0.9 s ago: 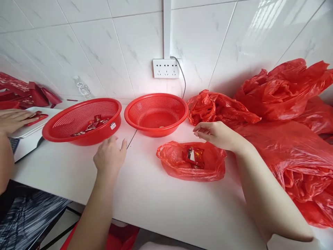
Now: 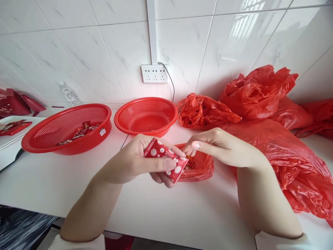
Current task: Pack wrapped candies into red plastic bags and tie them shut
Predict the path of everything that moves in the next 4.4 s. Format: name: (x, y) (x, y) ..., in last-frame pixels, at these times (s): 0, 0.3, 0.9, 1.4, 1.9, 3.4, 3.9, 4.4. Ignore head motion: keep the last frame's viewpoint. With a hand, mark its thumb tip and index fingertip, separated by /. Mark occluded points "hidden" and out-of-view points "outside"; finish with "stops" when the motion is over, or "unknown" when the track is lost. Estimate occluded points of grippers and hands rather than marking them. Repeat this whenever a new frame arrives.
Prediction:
red candy packet with white round patterns: (166, 160) (175, 153) (184, 177) (179, 169) (183, 166) (185, 194) (183, 188) (182, 181)
left hand: (175, 166)/(182, 159) (189, 156)/(192, 149) (198, 208)/(200, 164) (193, 180)/(184, 181) (191, 163)/(195, 169) (169, 210)/(181, 218) unknown
right hand: (194, 149)/(190, 157) (195, 157)/(200, 164) (202, 173)/(208, 179) (187, 170)/(193, 172) (190, 157)/(196, 166) (199, 194)/(203, 206) unknown

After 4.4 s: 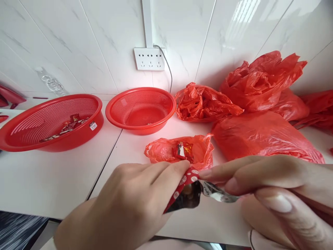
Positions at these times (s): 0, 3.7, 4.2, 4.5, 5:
red plastic bag with candies: (180, 151) (180, 151) (180, 151) (186, 156) (176, 151)
left hand: (181, 191)/(192, 174) (175, 195)/(175, 177) (170, 176)/(175, 160) (175, 147)/(178, 155) (163, 153)/(169, 135)

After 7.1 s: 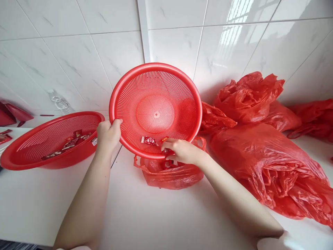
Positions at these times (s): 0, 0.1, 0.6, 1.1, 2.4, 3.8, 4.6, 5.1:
red plastic colander: (156, 111) (154, 110) (151, 105) (159, 109) (155, 109) hidden (153, 101) (154, 86)
red and white wrapped candy: (149, 140) (149, 140) (149, 140) (149, 140) (168, 143) (176, 136) (171, 159) (171, 159)
right hand: (167, 159)/(162, 153) (168, 152)/(165, 150) (172, 141)/(173, 145) (170, 156)/(164, 149) (167, 143)/(162, 141) (174, 141)/(170, 129) (178, 133)/(185, 123) (180, 129)/(189, 122)

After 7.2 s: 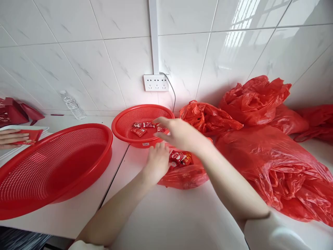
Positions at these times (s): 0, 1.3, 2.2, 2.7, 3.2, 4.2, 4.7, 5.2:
red plastic bag with candies: hidden (196, 138) (181, 152) (185, 151) (189, 146) (181, 150) (266, 161) outside
right hand: (157, 135)/(154, 125) (227, 103)/(229, 98) (198, 130)/(197, 126) (193, 122)/(187, 117) (193, 119)/(193, 119) (172, 149)/(172, 137) unknown

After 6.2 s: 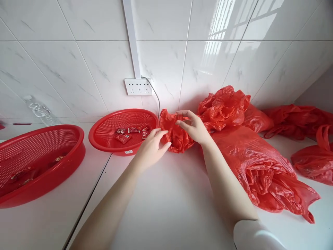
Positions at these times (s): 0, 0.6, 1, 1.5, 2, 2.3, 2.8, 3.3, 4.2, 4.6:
empty red plastic bag: (174, 132) (175, 123) (175, 125) (172, 133) (159, 128) (163, 129) (162, 136) (160, 133) (148, 164) (150, 177)
bundle of crumpled red plastic bags: (185, 135) (191, 124) (193, 121) (194, 128) (183, 140) (185, 130) stops
left hand: (171, 143)/(169, 132) (178, 140)/(171, 130) unknown
right hand: (179, 122)/(178, 113) (191, 122)/(193, 108) (204, 111)/(204, 103) (182, 136)/(176, 135) (181, 121)/(181, 126) (173, 128)/(171, 116) (187, 126)/(179, 109) (188, 146)/(192, 144) (172, 167)/(167, 159) (177, 176)/(177, 174)

